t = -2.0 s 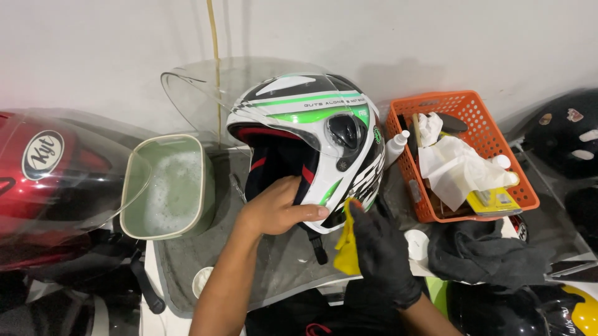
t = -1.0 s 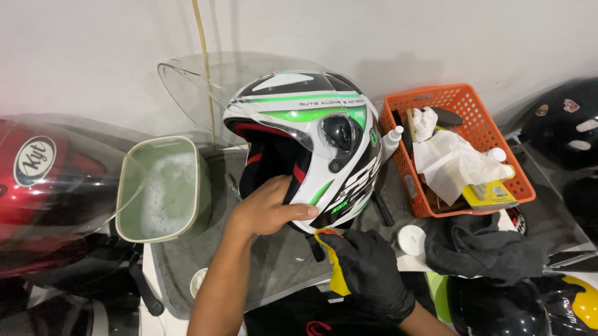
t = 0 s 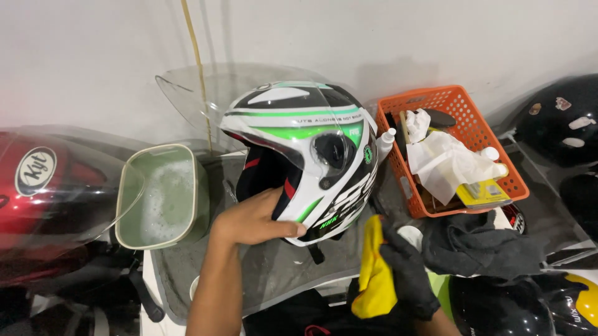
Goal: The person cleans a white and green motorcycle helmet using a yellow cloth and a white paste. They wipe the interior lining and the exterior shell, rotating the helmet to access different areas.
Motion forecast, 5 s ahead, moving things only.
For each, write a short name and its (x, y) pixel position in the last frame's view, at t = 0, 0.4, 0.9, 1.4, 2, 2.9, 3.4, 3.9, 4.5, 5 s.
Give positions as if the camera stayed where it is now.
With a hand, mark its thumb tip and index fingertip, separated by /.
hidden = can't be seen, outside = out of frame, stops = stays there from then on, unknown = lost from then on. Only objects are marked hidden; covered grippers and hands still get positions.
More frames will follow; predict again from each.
white and green motorcycle helmet: (303, 159) (314, 199) (307, 225) (299, 231) (310, 188) (298, 177) stops
yellow cloth: (374, 271) (402, 241) (396, 248) (402, 270) (419, 278) (422, 283) (363, 298) (303, 314) (322, 314) (364, 316)
small jar of white paste: (194, 288) (194, 288) (194, 288) (194, 288) (194, 288) (194, 288) (210, 288) (266, 301) (286, 292) (276, 288)
left hand: (301, 230)/(309, 205) (289, 289)/(298, 251) (285, 305)/(268, 310) (227, 299)/(246, 266) (240, 245)/(252, 209) (219, 229)/(224, 206) (230, 288)/(201, 283) (280, 299)/(260, 283) (302, 294)/(283, 271) (292, 295)/(270, 264)
right hand: (381, 249)/(384, 228) (407, 228)/(430, 200) (396, 236)/(415, 203) (400, 258)/(413, 226) (423, 266)/(441, 234) (426, 274)/(432, 234) (364, 290)/(361, 246) (316, 324)/(280, 297) (323, 317)/(290, 296) (353, 306)/(323, 273)

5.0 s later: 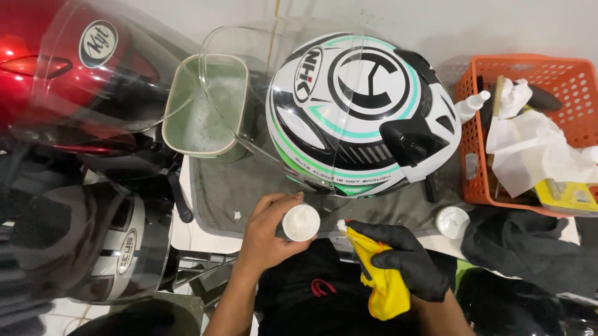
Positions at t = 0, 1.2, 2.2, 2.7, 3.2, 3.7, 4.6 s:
white and green motorcycle helmet: (361, 115) (361, 115) (361, 115) (361, 115) (359, 117) (374, 128) (361, 121)
yellow cloth: (381, 275) (373, 236) (425, 256) (469, 274) (484, 291) (471, 296) (444, 290)
small jar of white paste: (301, 223) (327, 242) (238, 194) (231, 192) stops
left hand: (314, 235)/(301, 199) (334, 264)/(335, 223) (254, 209)/(232, 178) (273, 195)/(246, 147) (327, 195)/(325, 147) (313, 166)/(311, 127) (270, 123)/(297, 108)
right hand: (373, 262)/(349, 224) (366, 244)/(373, 250) (425, 241)/(404, 221) (486, 261)/(484, 237) (510, 282)/(497, 257) (501, 289)/(503, 240) (460, 283)/(460, 257)

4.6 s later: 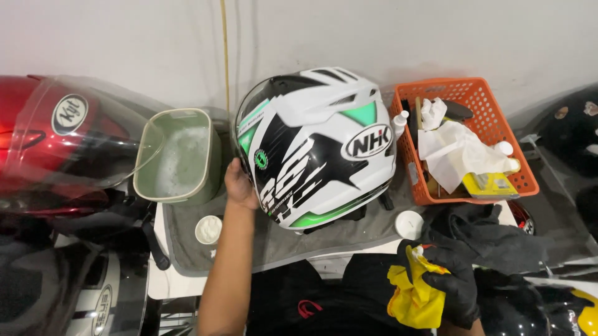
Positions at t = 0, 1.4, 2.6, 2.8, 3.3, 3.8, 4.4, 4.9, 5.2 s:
white and green motorcycle helmet: (316, 147) (302, 155) stops
yellow cloth: (417, 289) (320, 288) (335, 285) (339, 284) (356, 280) (370, 279) (386, 278) (388, 271) (389, 270)
left hand: (238, 160)/(260, 145) (216, 157)/(252, 143) (222, 156)/(249, 142) stops
right hand: (428, 280)/(424, 255) (311, 270)/(292, 244) (326, 260)/(303, 244) (330, 258)/(315, 245) (337, 253)/(319, 241) (358, 238)/(341, 226) (410, 233)/(394, 218) (428, 216)/(414, 193) (415, 230)/(409, 200)

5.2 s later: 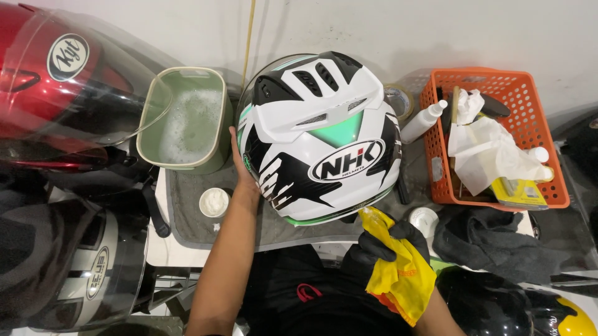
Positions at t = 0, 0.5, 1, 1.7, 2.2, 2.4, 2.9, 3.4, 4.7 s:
yellow cloth: (397, 266) (365, 232) (333, 237) (374, 218) (339, 235) (325, 239) (335, 233) (347, 228) (330, 245)
right hand: (431, 230)/(427, 197) (370, 233)/(391, 213) (328, 231)/(342, 239) (385, 216)/(402, 205) (344, 227)/(346, 236) (323, 241)/(316, 228) (337, 226)/(343, 228) (351, 235)/(360, 213) (334, 248)/(327, 224)

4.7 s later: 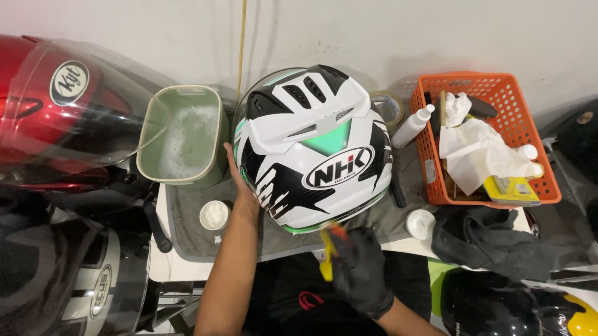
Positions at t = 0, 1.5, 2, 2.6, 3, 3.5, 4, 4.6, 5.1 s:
yellow cloth: (330, 248) (340, 240) (340, 240) (332, 254) (346, 240) (339, 237) (331, 246) (338, 242) (334, 242)
right hand: (334, 251)/(326, 228) (349, 236)/(343, 218) (349, 240)/(344, 219) (339, 254)/(327, 232) (353, 237)/(358, 216) (348, 240)/(349, 220) (338, 243)/(330, 227) (343, 236)/(340, 219) (339, 240)/(334, 220)

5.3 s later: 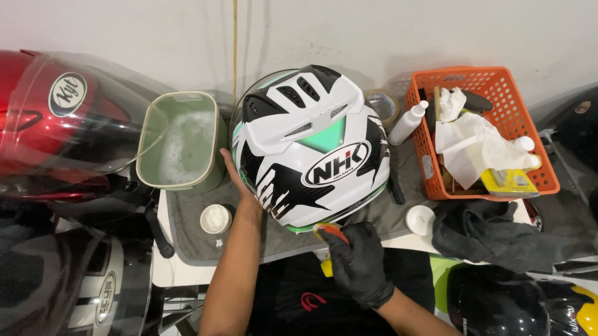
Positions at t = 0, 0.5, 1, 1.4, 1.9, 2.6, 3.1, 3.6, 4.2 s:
yellow cloth: (328, 245) (328, 246) (328, 248) (336, 243) (334, 244) (330, 244) (328, 242) (341, 238) (330, 244)
right hand: (334, 247)/(322, 224) (334, 244)/(322, 224) (334, 247)/(319, 228) (343, 241)/(333, 220) (339, 240)/(329, 221) (338, 243)/(323, 223) (337, 245)/(322, 225) (349, 236)/(341, 215) (335, 252)/(320, 226)

